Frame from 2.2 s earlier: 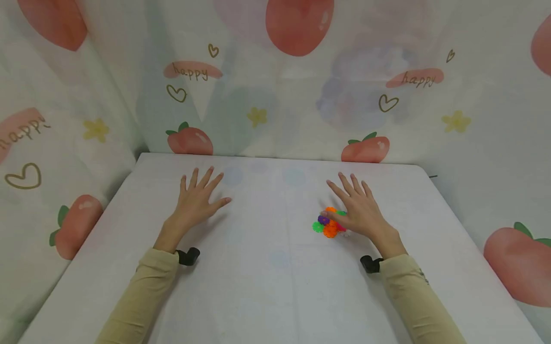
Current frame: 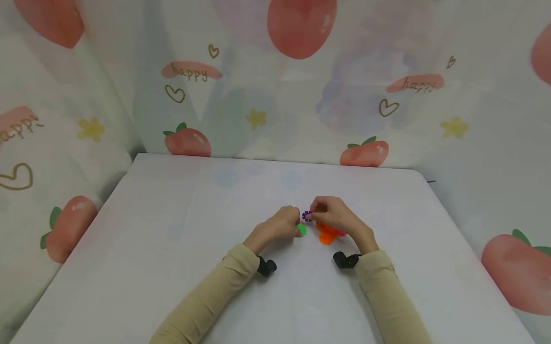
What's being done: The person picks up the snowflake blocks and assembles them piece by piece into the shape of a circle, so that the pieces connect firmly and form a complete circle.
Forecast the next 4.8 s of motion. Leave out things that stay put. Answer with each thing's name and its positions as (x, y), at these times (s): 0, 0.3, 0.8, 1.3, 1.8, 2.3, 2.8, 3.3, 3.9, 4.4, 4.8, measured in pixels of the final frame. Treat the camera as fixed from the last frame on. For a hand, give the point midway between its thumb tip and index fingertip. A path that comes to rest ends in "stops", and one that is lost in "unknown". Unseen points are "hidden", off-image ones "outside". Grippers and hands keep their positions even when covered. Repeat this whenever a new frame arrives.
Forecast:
light green snowflake block: (301, 229) (292, 223) (274, 202) (274, 203) (272, 211) (267, 214) stops
purple snowflake block: (307, 216) (299, 210) (284, 200) (281, 203) (281, 207) (274, 207) stops
orange snowflake block: (330, 215) (330, 215) (330, 215) (330, 215) (330, 215) (330, 215) (330, 215) (329, 215) (321, 209) (300, 200) (282, 203)
left hand: (309, 230) (301, 221) (283, 202) (283, 202) (288, 202) (282, 205) stops
right hand: (319, 215) (309, 207) (293, 197) (290, 199) (289, 202) (307, 198) (337, 204) (339, 215) (331, 206) (311, 199) (295, 202)

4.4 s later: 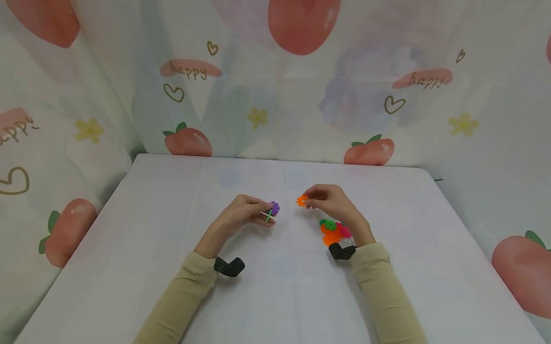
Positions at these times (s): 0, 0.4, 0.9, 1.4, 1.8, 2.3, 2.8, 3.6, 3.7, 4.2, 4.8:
light green snowflake block: (269, 216) (268, 216) (268, 217) (273, 228) (266, 229) (263, 228) (262, 228) stops
purple snowflake block: (274, 207) (273, 208) (273, 211) (271, 220) (263, 218) (262, 218) (262, 217) (260, 219) (260, 219) (262, 220) (263, 224)
orange snowflake block: (302, 201) (284, 205) (280, 207) (273, 210) (266, 211) (264, 211) (264, 210) (264, 211) (264, 211) (267, 212) (268, 216)
light green snowflake block: (330, 225) (330, 225) (330, 225) (330, 225) (330, 225) (330, 225) (328, 225) (300, 213) (294, 211) (275, 207) (274, 211)
left hand: (283, 209) (283, 209) (281, 211) (286, 215) (277, 215) (275, 215) (272, 214) (273, 215) stops
right hand: (314, 200) (297, 203) (291, 206) (285, 208) (300, 210) (332, 217) (340, 224) (312, 211) (306, 208) (288, 204) (285, 207)

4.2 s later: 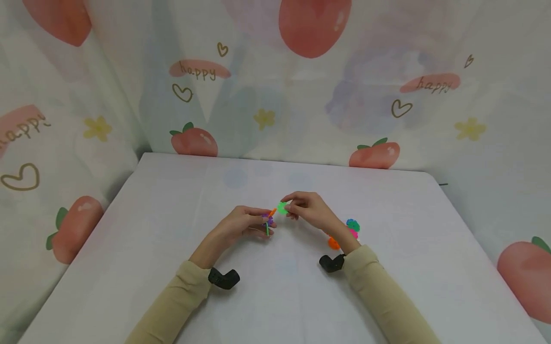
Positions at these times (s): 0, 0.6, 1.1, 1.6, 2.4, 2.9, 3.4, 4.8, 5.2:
light green snowflake block: (267, 229) (267, 233) (273, 240) (277, 244) (267, 238) (271, 239) (274, 241) (280, 253) (281, 251)
purple snowflake block: (268, 221) (269, 225) (274, 231) (275, 234) (264, 228) (267, 229) (270, 232) (275, 242) (275, 241)
orange snowflake block: (273, 213) (274, 217) (279, 224) (280, 226) (269, 219) (270, 219) (273, 221) (277, 233) (277, 232)
light green snowflake block: (282, 208) (281, 212) (285, 219) (286, 220) (273, 212) (273, 212) (276, 214) (282, 225) (282, 224)
orange snowflake block: (331, 231) (331, 231) (331, 231) (331, 231) (331, 231) (331, 229) (309, 217) (290, 224) (289, 221)
left hand: (281, 216) (282, 219) (288, 226) (293, 220) (282, 211) (282, 212) (286, 216) (291, 227) (290, 224)
right hand: (294, 205) (291, 208) (293, 214) (296, 212) (336, 220) (339, 228) (320, 215) (301, 222) (300, 221)

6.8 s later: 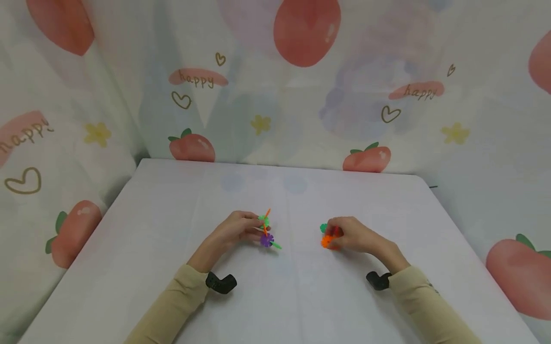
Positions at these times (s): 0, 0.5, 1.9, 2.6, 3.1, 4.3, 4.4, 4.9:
light green snowflake block: (276, 246) (275, 249) (279, 262) (282, 264) (277, 256) (280, 258) (280, 259) (281, 263)
purple snowflake block: (267, 240) (266, 242) (271, 253) (274, 259) (268, 251) (270, 255) stops
orange snowflake block: (265, 230) (265, 233) (271, 243) (271, 249) (266, 241) (265, 247) stops
light green snowflake block: (264, 221) (265, 223) (272, 234) (268, 239) (264, 232) (261, 237) stops
orange snowflake block: (268, 213) (269, 216) (276, 227) (272, 231) (268, 225) (265, 229) stops
orange snowflake block: (327, 241) (308, 223) (285, 222) (278, 223) (272, 217) (268, 220) (269, 220) (272, 223)
teal green snowflake block: (325, 227) (325, 227) (325, 227) (325, 227) (325, 227) (304, 221) (300, 220) (287, 220)
left hand: (273, 224) (276, 227) (284, 232) (286, 229) (278, 220) stops
right hand: (338, 240) (319, 222) (295, 218) (304, 217) (337, 215) (314, 220) (310, 219) (298, 220)

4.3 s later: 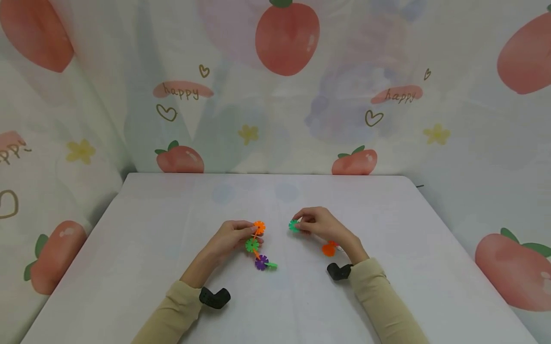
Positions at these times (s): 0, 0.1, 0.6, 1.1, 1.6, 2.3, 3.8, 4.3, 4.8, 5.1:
light green snowflake block: (272, 266) (272, 267) (274, 270) (270, 275) (275, 274) (276, 277) stops
purple snowflake block: (262, 263) (262, 263) (263, 267) (260, 270) (264, 270) (266, 274) (267, 275) stops
orange snowflake block: (257, 255) (257, 255) (259, 258) (257, 261) (259, 261) (260, 266) stops
light green snowflake block: (252, 246) (252, 246) (255, 247) (254, 250) (255, 252) (255, 258) stops
orange snowflake block: (256, 237) (256, 237) (258, 239) (258, 243) (257, 243) (257, 249) stops
orange snowflake block: (259, 227) (260, 227) (263, 230) (264, 234) (262, 235) (260, 239) stops
teal green snowflake block: (294, 226) (290, 225) (277, 226) (272, 232) (270, 231) (267, 234) stops
pink snowflake block: hidden hidden hidden hidden hidden (340, 240) (298, 227) (282, 230) (280, 234) (279, 234)
left hand: (268, 228) (268, 228) (271, 231) (272, 234) (271, 234) (271, 241) stops
right hand: (305, 225) (301, 224) (289, 226) (284, 232) (295, 226) (346, 231) (310, 225) (294, 228) (290, 231) (289, 231)

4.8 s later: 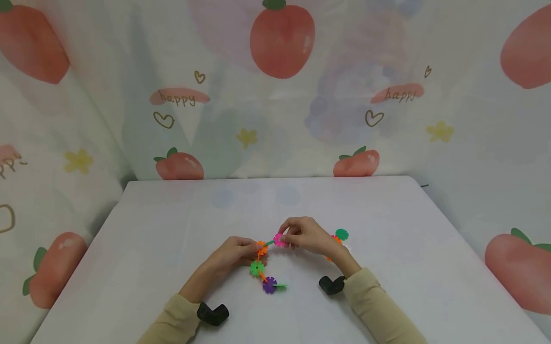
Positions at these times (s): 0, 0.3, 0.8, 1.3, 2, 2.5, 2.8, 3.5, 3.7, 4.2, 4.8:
light green snowflake block: (281, 287) (281, 287) (282, 289) (279, 293) (275, 272) (278, 269) (278, 272) (278, 273) (277, 273) (279, 273) (282, 275)
purple snowflake block: (269, 285) (270, 285) (271, 287) (268, 290) (265, 271) (267, 270) (268, 273) (268, 274) (268, 274) (269, 275) (272, 277)
orange snowflake block: (263, 277) (262, 276) (264, 280) (261, 282) (258, 264) (259, 265) (260, 267) (259, 271) (259, 270) (260, 271) (263, 274)
light green snowflake block: (257, 268) (257, 268) (258, 271) (256, 272) (252, 256) (252, 257) (253, 260) (251, 264) (251, 265) (252, 266) (254, 269)
orange snowflake block: (259, 258) (258, 257) (260, 261) (258, 262) (252, 248) (252, 248) (252, 251) (250, 255) (250, 256) stops
orange snowflake block: (262, 248) (261, 248) (263, 250) (262, 252) (252, 238) (253, 240) (252, 243) (250, 246) (249, 247) (250, 249) (252, 251)
teal green snowflake block: (270, 243) (270, 243) (271, 244) (270, 248) (258, 231) (258, 234) (258, 235) (256, 238) (256, 238) hidden hidden
pink snowflake block: (280, 240) (279, 240) (280, 239) (279, 244) (264, 225) (265, 231) (264, 230) (262, 231) stops
teal green snowflake block: (342, 234) (342, 234) (342, 234) (342, 234) (342, 234) (342, 234) (342, 234) (338, 231) (337, 229) (321, 222) (290, 231)
left hand: (274, 248) (274, 248) (274, 250) (273, 252) (264, 237) (264, 234) (267, 236) stops
right hand: (291, 237) (289, 237) (289, 237) (290, 240) (312, 219) (337, 215) (350, 224) (349, 231) (347, 227) (332, 223) (303, 231)

